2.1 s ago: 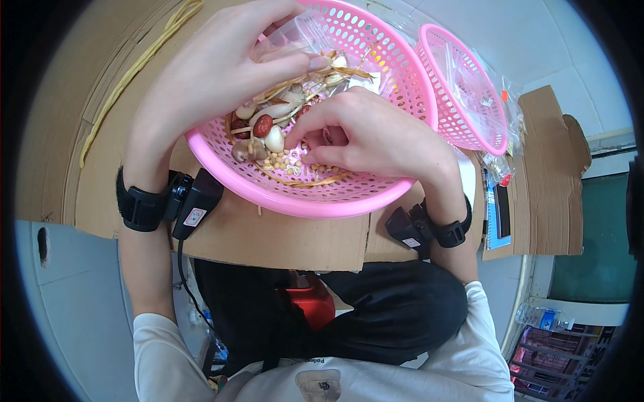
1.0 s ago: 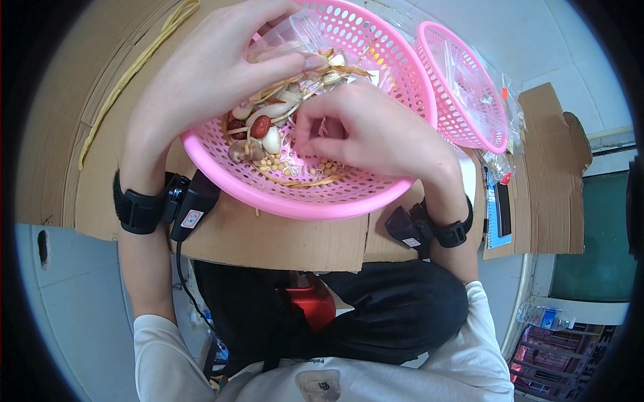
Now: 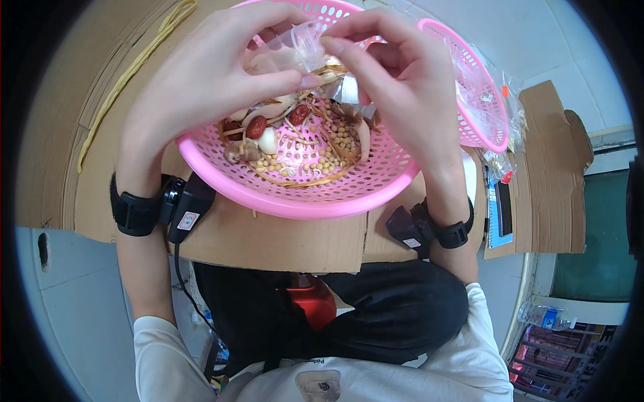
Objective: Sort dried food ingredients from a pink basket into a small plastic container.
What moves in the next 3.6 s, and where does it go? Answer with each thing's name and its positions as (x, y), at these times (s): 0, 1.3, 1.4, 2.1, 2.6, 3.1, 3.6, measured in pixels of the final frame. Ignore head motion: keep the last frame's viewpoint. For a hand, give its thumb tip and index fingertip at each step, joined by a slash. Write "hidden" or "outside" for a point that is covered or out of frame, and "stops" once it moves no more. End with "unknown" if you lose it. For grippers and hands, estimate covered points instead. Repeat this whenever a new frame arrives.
small clear plastic zip bag: (290, 52) (284, 30) (284, 30) (286, 41) (292, 59) (283, 25) (283, 25)
left hand: (315, 80)/(316, 23) (297, 53)/(299, 16) (300, 52)/(301, 17) (304, 65)/(301, 24) (306, 88)/(328, 28) (299, 49)/(300, 12) (304, 48)/(302, 13)
right hand: (335, 46)/(335, 40) (322, 126)/(321, 117) (323, 126)/(324, 118) (342, 47)/(344, 43) (332, 62)/(317, 36) (306, 101)/(308, 103) (309, 147)/(286, 138)

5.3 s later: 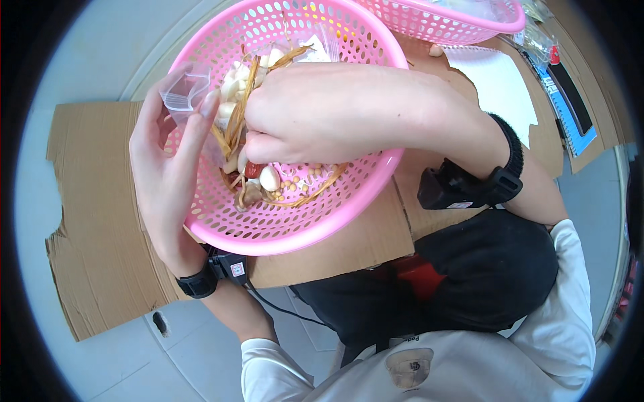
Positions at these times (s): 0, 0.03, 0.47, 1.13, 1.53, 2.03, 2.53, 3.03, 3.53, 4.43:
small clear plastic zip bag: (189, 103) (189, 102) (192, 102) (201, 103) (182, 102) (185, 101) (184, 100) (185, 98) (210, 105) (200, 101)
left hand: (210, 98)/(192, 73) (210, 98)/(192, 73) (213, 99)/(195, 74) (224, 106)/(201, 72) (202, 92)/(187, 71) (209, 94)/(186, 71) (210, 94)/(187, 70) (211, 95)/(187, 70) (241, 116)/(208, 70) (219, 105)/(201, 76)
right hand: (258, 153)/(287, 143) (257, 153)/(287, 144) (265, 113)/(290, 109) (207, 75)/(201, 72) (194, 102)/(212, 99) (313, 166)/(303, 172) (304, 154)/(311, 146) (252, 110)/(248, 105) (219, 76)/(213, 71) (202, 81)/(213, 84)

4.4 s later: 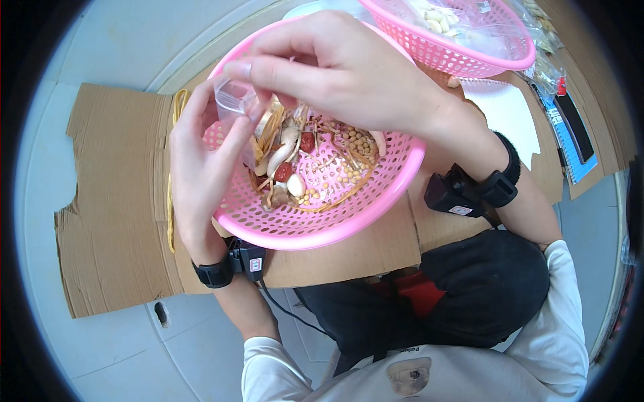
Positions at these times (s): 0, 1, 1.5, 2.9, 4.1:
right hand: (251, 88)/(256, 92) (345, 176)/(355, 169) (290, 118)/(297, 107) (323, 180)/(297, 185) (334, 194)/(340, 187)

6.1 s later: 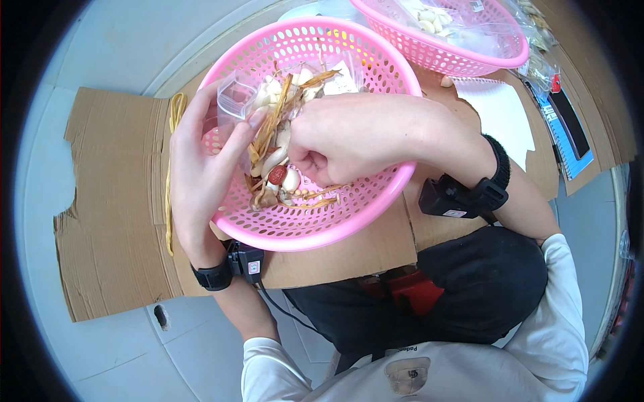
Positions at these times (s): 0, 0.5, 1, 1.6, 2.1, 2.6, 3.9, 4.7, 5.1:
small clear plastic zip bag: (235, 104) (239, 104) (236, 104) (247, 126) (249, 128) (246, 113) (245, 106) (241, 105) (251, 128)
left hand: (256, 118)/(236, 84) (257, 120)/(236, 90) (254, 116)/(236, 83) (268, 135)/(251, 90) (267, 139)/(253, 94) (262, 128)/(243, 88) (261, 123)/(242, 89) (256, 122)/(239, 85) (271, 139)/(252, 90)
right hand: (314, 173)/(317, 167) (326, 171)/(335, 167) (293, 131)/(293, 124) (268, 110)/(258, 104) (270, 115)/(254, 106) (283, 166)/(290, 165) (333, 183)/(330, 178) (296, 121)/(298, 112) (271, 109)/(262, 104)

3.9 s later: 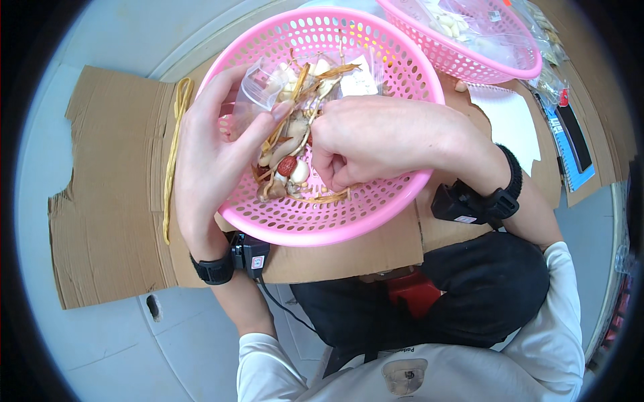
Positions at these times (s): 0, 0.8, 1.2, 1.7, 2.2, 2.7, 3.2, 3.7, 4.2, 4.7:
small clear plastic zip bag: (258, 92) (253, 91) (263, 115) (263, 115) (253, 95) stops
left hand: (273, 111)/(256, 74) (269, 109)/(252, 71) (283, 128)/(267, 77) (286, 128)/(269, 77) (267, 113)/(251, 71) (272, 114)/(253, 74) (271, 114)/(252, 72) (270, 114)/(252, 73) (271, 112)/(253, 71) (265, 112)/(251, 74)
right hand: (342, 178)/(339, 173) (309, 112)/(311, 103) (288, 96)/(277, 91) (288, 103)/(274, 99) (331, 170)/(332, 163) (340, 169)/(345, 162) (338, 164)/(345, 159) (339, 163)/(348, 159) (336, 160)/(314, 156) (300, 114)/(314, 109)

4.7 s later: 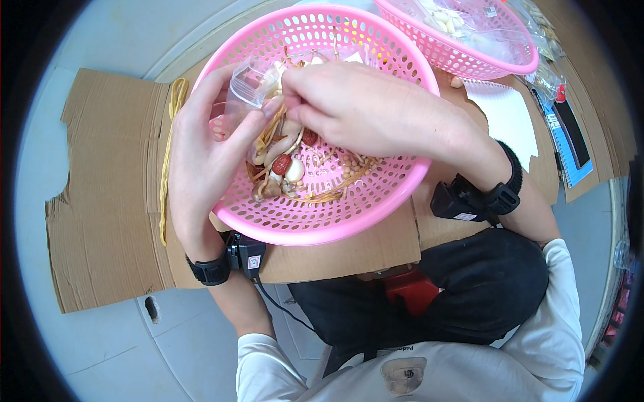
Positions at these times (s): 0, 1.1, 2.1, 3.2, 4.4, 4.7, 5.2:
small clear plastic zip bag: (249, 92) (255, 109) (244, 87) (245, 88) (245, 88) (244, 86) (255, 102)
left hand: (261, 110)/(247, 72) (275, 122)/(263, 76) (263, 101)/(248, 71) (266, 100)/(247, 71) (269, 100)/(248, 73) (261, 102)/(248, 71) (271, 116)/(257, 73)
right hand: (296, 112)/(310, 106) (283, 99)/(281, 96) (333, 170)/(300, 175) (338, 174)/(332, 168) (324, 164)/(330, 157) (292, 68)/(301, 66) (275, 83)/(282, 86)

